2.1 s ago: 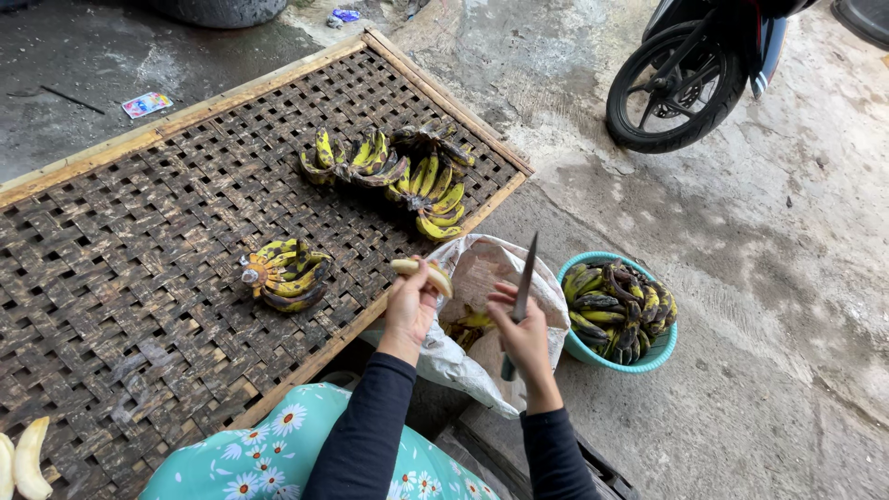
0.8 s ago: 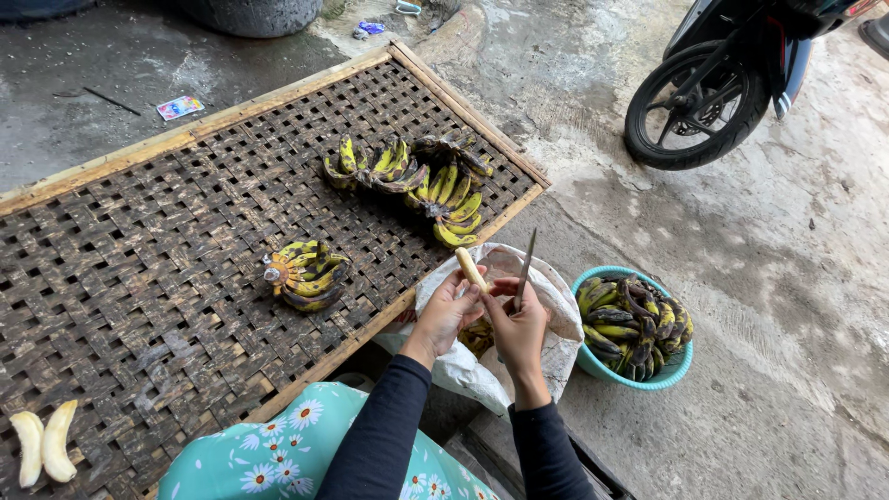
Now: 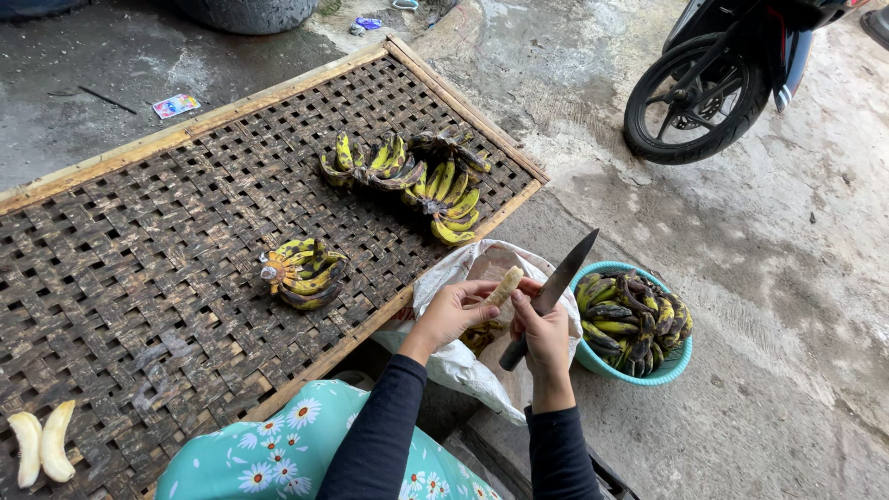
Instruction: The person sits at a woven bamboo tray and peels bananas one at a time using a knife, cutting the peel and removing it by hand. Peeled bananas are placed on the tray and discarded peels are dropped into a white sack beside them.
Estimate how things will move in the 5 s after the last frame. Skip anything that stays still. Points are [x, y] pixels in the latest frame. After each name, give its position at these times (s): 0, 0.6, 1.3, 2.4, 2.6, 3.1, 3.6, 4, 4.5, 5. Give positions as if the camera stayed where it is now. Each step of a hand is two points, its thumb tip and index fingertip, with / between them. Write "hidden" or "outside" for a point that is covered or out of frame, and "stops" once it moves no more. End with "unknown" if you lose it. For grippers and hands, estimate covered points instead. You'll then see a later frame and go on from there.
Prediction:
kitchen knife: [550, 296] [475, 320] [422, 333] [410, 293] [409, 288] [401, 263] [364, 216] [396, 235] [384, 259] [338, 235]
peeled banana: [504, 287] [433, 305] [409, 294] [414, 298] [414, 299] [417, 302] [335, 275] [100, 406] outside outside
left hand: [498, 312]/[503, 289] [412, 263]/[428, 258] [368, 250]/[394, 246] [385, 254]/[409, 257] [391, 255]/[414, 259] [399, 256]/[422, 253] [364, 219]/[368, 207] [111, 330]/[114, 332] [110, 340]/[62, 329] [318, 271]/[296, 276]
right hand: [516, 293]/[514, 280] [442, 346]/[464, 293] [439, 360]/[435, 318] [436, 327]/[431, 292] [434, 321]/[429, 287] [433, 305]/[426, 268] [408, 240]/[382, 187] [408, 263]/[416, 212] [370, 288]/[383, 261] [338, 261]/[345, 248]

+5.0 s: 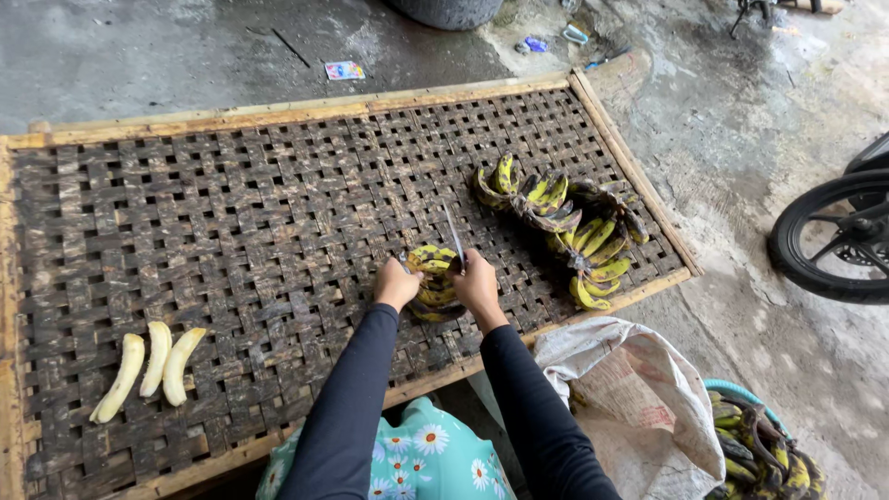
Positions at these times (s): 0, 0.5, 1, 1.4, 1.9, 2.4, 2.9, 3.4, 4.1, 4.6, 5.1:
kitchen knife: [457, 246] [531, 286] [516, 275] [460, 279] [470, 274] [437, 308] [524, 302] [650, 402] [648, 428] [637, 373] [628, 360]
small banana bunch with stem: [433, 281] [434, 281] [434, 291] [430, 298] [389, 314] [395, 279] [506, 274] hidden hidden hidden hidden
yellow-green banana: hidden hidden hidden hidden [448, 294] [448, 294] [441, 285] [436, 279] [544, 281] [610, 349] [615, 362]
curved yellow banana: hidden hidden hidden hidden hidden [369, 245] [376, 308] stops
tiny banana stub: hidden hidden [502, 302] [509, 303] [518, 306] [528, 308] stops
left hand: [424, 273]/[401, 268] [418, 269]/[403, 260] [419, 278]/[411, 281] [411, 277]/[414, 282] [385, 288]/[379, 293] [360, 231]/[383, 240] [500, 275]/[515, 289] [450, 300]/[440, 276] [555, 272]/[543, 255] [610, 358]/[619, 335] [612, 369]/[621, 354]
right hand: [448, 270]/[459, 261] [505, 277]/[513, 281] [496, 294]/[514, 286] [440, 293]/[437, 281] [463, 299]/[474, 295] [403, 316]/[424, 297] [482, 316]/[505, 284] [613, 410]/[671, 403] [670, 420]/[671, 386] [632, 397]/[669, 363] [624, 391]/[651, 366]

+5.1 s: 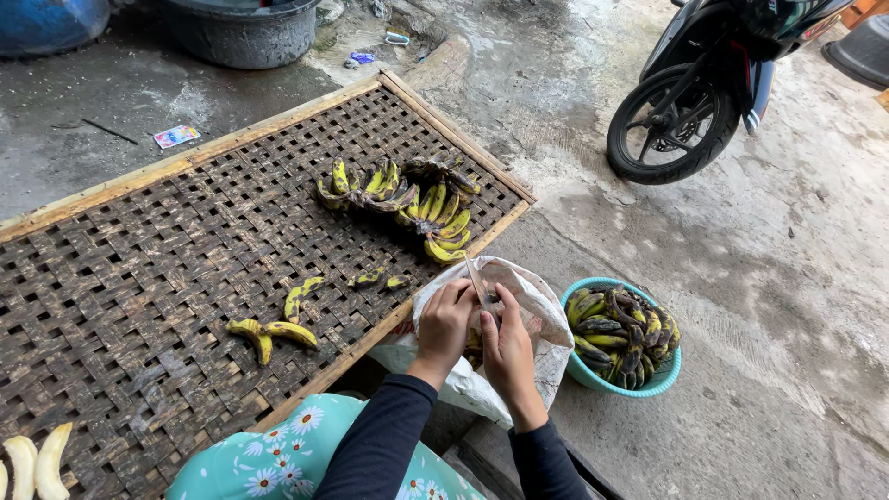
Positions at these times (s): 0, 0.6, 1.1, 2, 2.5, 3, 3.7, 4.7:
kitchen knife: [481, 289] [506, 291] [515, 340] [446, 296] [552, 307] [516, 301] [533, 319] [502, 278]
yellow-green banana: [472, 294] [485, 298] [434, 266] [429, 265] [477, 307] [465, 286] [423, 268] [470, 289]
left hand: [475, 302]/[477, 286] [481, 300]/[491, 286] [433, 260]/[426, 242] [447, 273]/[443, 257] [472, 312]/[486, 291] [469, 291]/[463, 276] [423, 267]/[422, 257] [458, 277]/[468, 277]
right hand: [485, 314]/[501, 285] [515, 286]/[496, 299] [526, 312]/[501, 329] [461, 323]/[465, 286] [548, 283]/[547, 258] [490, 301]/[501, 279] [527, 294]/[523, 294] [482, 276]/[480, 274]

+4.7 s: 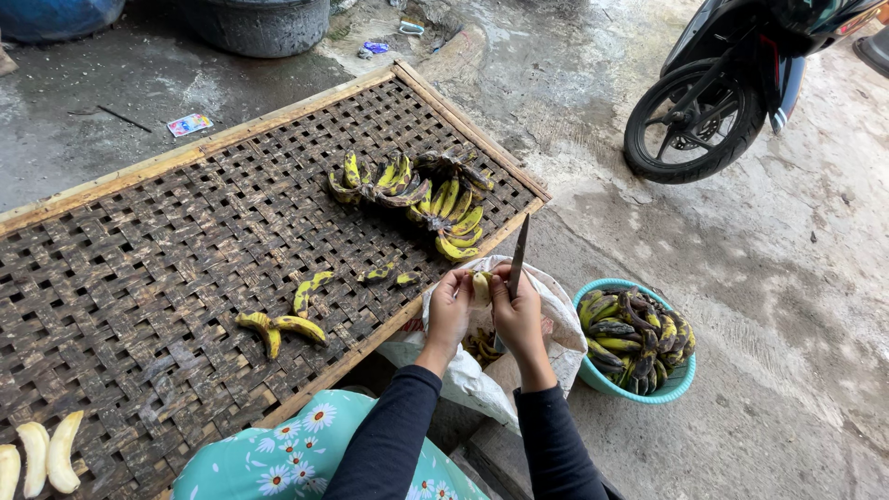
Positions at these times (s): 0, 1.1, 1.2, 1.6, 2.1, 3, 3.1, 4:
kitchen knife: [514, 278] [597, 260] [599, 270] [502, 344] [428, 334] [426, 316] [423, 312] [405, 267]
yellow-green banana: [481, 287] [476, 311] [472, 303] [437, 288] [407, 290] [422, 298] stops
left hand: [469, 275]/[478, 275] [482, 304]/[486, 279] [466, 282]/[477, 272] [422, 255]/[435, 248] [369, 260]/[396, 248] [386, 258]/[410, 258] [390, 259]/[413, 261] [407, 261]/[425, 260]
right hand: [493, 275]/[491, 273] [573, 249]/[566, 249] [574, 263]/[569, 263] [513, 329]/[507, 303] [439, 354]/[435, 317] [442, 337]/[438, 301] [442, 333]/[439, 298] [436, 306]/[429, 271]

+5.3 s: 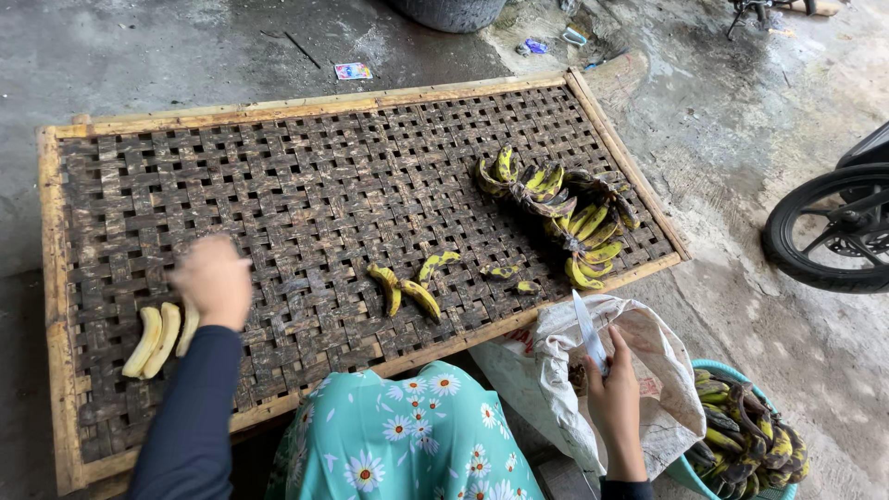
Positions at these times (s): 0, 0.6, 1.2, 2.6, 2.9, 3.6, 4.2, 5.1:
kitchen knife: [590, 336] [583, 332] [642, 328] [604, 396] [615, 368] [598, 305] [647, 357] [638, 363]
yellow spotted banana: [421, 297] [472, 278] [656, 340] [583, 273] [580, 306] [598, 291] [608, 335] [597, 351]
left hand: [225, 249]/[212, 258] [466, 290]/[477, 273] [634, 340]/[648, 323] [543, 263]/[545, 243] [557, 285]/[567, 288] [595, 305]/[596, 296] [602, 325]/[604, 315] [600, 346]/[613, 329]
right hand: [586, 357]/[615, 326] [583, 364]/[611, 331] [639, 355]/[678, 332] [632, 380]/[601, 374] [596, 360]/[633, 333] [612, 360]/[619, 324] [629, 342]/[623, 331] [620, 349]/[611, 350]

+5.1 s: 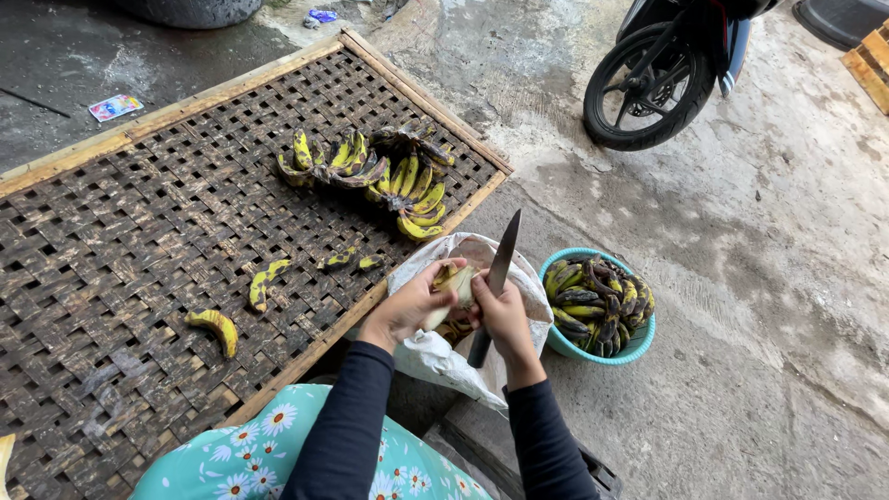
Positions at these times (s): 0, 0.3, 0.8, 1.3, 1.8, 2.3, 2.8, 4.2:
kitchen knife: [495, 285] [548, 269] [432, 332] [400, 305] [404, 301] [393, 276] hidden [470, 288]
yellow spotted banana: [443, 294] [441, 291] [400, 274] [387, 271] [391, 275] [399, 277] [404, 278] outside
left hand: [450, 287]/[464, 265] [443, 273]/[457, 259] [379, 241]/[398, 237] [357, 238]/[379, 234] [361, 240]/[379, 240] [373, 243]/[391, 242] [386, 248]/[399, 245] [106, 327]/[112, 319]
right hand: [476, 280]/[471, 284] [535, 254]/[529, 260] [434, 334]/[432, 295] [415, 332]/[411, 293] [415, 325]/[412, 286] [413, 308]/[407, 275] [413, 295]/[406, 257] [470, 309]/[484, 276]

